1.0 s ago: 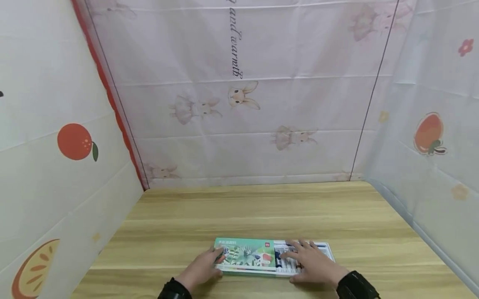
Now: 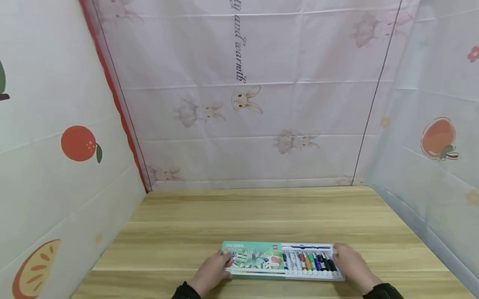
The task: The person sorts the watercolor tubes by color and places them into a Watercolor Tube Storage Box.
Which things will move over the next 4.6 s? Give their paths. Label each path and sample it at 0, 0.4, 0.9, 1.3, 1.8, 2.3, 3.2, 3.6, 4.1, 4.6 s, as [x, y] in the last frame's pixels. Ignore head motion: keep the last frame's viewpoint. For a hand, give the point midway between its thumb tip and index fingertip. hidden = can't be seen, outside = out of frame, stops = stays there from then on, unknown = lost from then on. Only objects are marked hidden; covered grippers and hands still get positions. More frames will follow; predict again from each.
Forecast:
white tray of watercolor tubes: [311, 262] [315, 260] [313, 259] [309, 259] [307, 259] [301, 259] [305, 259] [306, 259] [302, 259] [299, 259]
right hand: [331, 250] [337, 255] [334, 255] [329, 255] [325, 255] [300, 246] [314, 247] [328, 260] [322, 261] [297, 248]

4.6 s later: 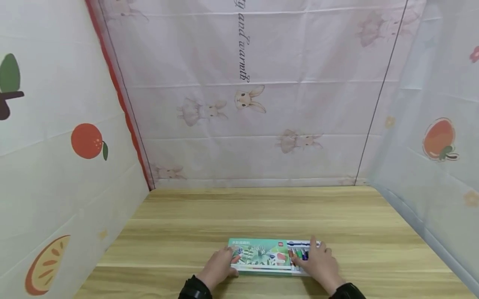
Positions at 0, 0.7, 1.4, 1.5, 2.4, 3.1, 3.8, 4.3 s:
right hand: [299, 247] [304, 246] [323, 256] [322, 256] [302, 256] [295, 256] [290, 255] [285, 254]

